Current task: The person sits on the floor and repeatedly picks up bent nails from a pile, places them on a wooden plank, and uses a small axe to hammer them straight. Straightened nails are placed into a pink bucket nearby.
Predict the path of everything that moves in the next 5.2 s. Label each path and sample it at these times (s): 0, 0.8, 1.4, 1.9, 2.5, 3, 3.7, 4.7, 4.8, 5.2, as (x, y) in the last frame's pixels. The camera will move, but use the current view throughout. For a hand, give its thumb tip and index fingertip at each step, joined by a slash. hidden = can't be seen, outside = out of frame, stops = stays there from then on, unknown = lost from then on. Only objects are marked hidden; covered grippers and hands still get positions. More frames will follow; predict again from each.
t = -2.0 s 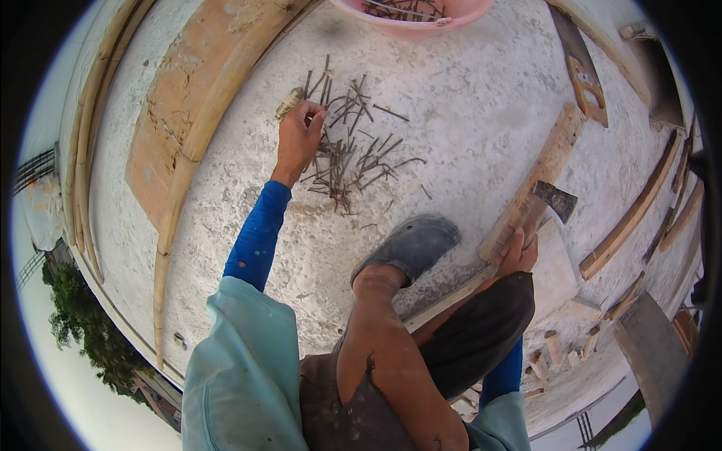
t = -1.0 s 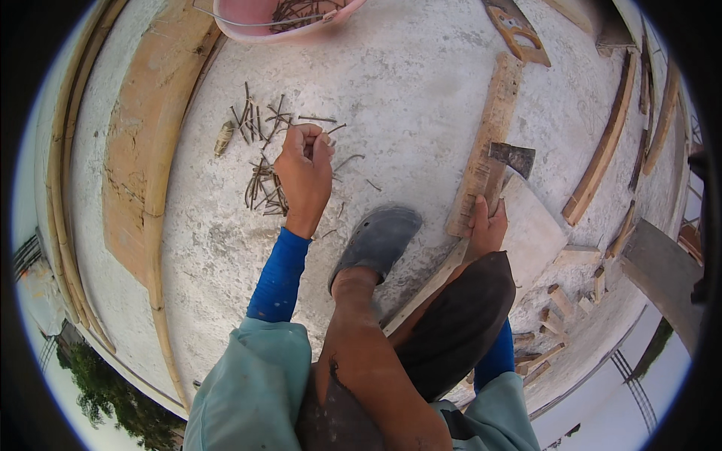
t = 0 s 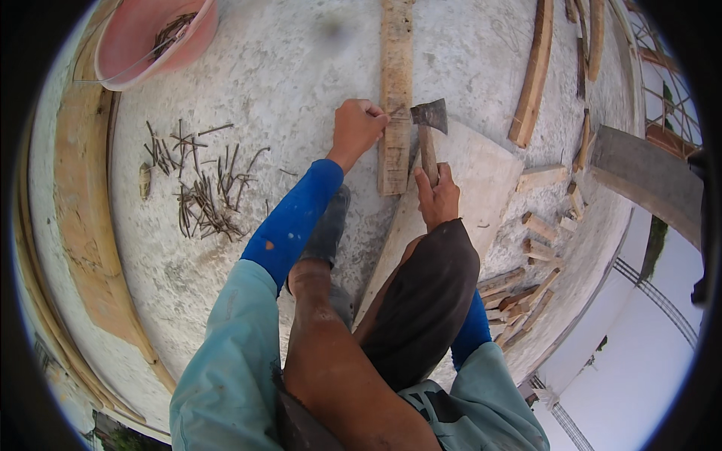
small axe with wooden handle: (426, 136) (429, 130) (428, 127) (415, 126) (417, 120) (421, 119) (419, 119) (435, 132) (431, 130) (430, 122)
rusty bent nail: (394, 112) (396, 115) (397, 110) (395, 114) (200, 39) hidden hidden hidden hidden hidden
rusty bent nail: hidden hidden hidden hidden hidden (226, 175) (235, 138) (397, 104) stops
left hand: (386, 117)/(382, 121) (387, 118)/(382, 125) (386, 117)/(381, 124) (393, 118)/(387, 122) (215, 25)/(219, 24) (228, 176)/(220, 174) (240, 147)/(238, 150) (387, 101)/(382, 99) (388, 103)/(382, 103) (392, 102)/(388, 112)
right hand: (417, 169)/(430, 171) (418, 158)/(433, 159) (419, 156)/(432, 158) (415, 156)/(427, 159) (403, 150)/(407, 151) (410, 147)/(408, 150) (406, 148)/(406, 153) (418, 161)/(422, 173) (415, 159)/(420, 171) (419, 155)/(430, 161)

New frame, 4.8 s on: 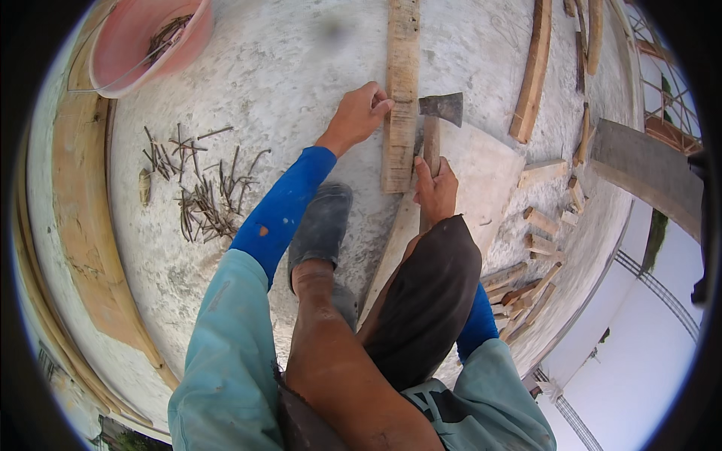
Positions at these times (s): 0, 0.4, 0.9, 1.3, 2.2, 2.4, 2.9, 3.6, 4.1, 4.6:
small axe with wooden handle: (432, 127) (432, 120) (434, 112) (421, 116) (445, 120) (433, 112) (400, 124) (382, 116) (412, 120) (430, 127)
short scarred wooden plank: (402, 89) (402, 89) (402, 89) (402, 89) (402, 89) (402, 89) (387, 102) (365, 88) stops
rusty bent nail: (398, 103) (398, 97) (399, 98) (399, 98) (406, 99) (412, 98) (249, 35) hidden hidden hidden
rusty bent nail: hidden hidden hidden hidden hidden hidden hidden (227, 166) (301, 123) (367, 81)
left hand: (389, 102)/(382, 102) (393, 100)/(389, 110) (391, 99)/(390, 109) (393, 101)/(389, 109) (400, 103)/(394, 107) (401, 103)/(396, 106) (243, 64)/(255, 73) (240, 185)/(238, 180) (288, 136)/(287, 134) (359, 83)/(356, 83)
right hand: (417, 158)/(422, 169) (420, 154)/(432, 159) (419, 145)/(433, 149) (416, 148)/(433, 154) (419, 147)/(430, 156) (400, 148)/(433, 146) (375, 169)/(409, 147) (368, 165)/(401, 137) (385, 159)/(416, 143) (404, 162)/(426, 155)

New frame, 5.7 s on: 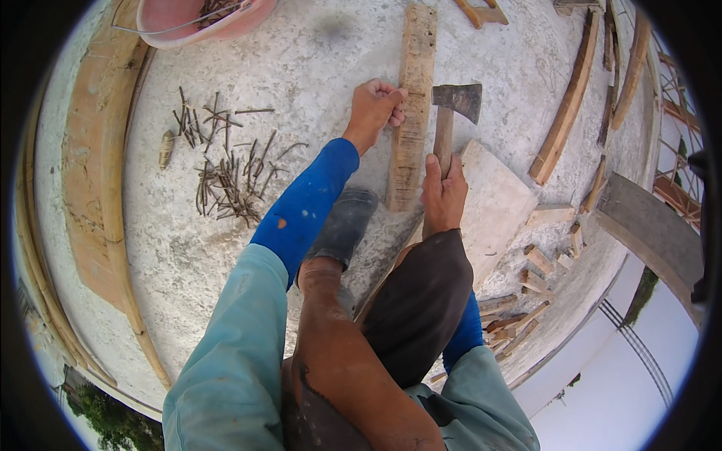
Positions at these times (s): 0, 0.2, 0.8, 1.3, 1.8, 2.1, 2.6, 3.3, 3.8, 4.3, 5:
small axe with wooden handle: (446, 118) (431, 112) (454, 102) (431, 114) (457, 125) (445, 123) (451, 118) (440, 111) (438, 110) (454, 113) (467, 123)
right hand: (432, 158)/(437, 159) (422, 149)/(434, 152) (425, 142)/(438, 147) (423, 148)/(437, 153) (439, 156)/(440, 168) (432, 158)/(435, 166) (434, 151)/(442, 155) (429, 143)/(442, 148) (428, 145)/(442, 152) (436, 146)/(447, 151) (438, 152)/(440, 161)

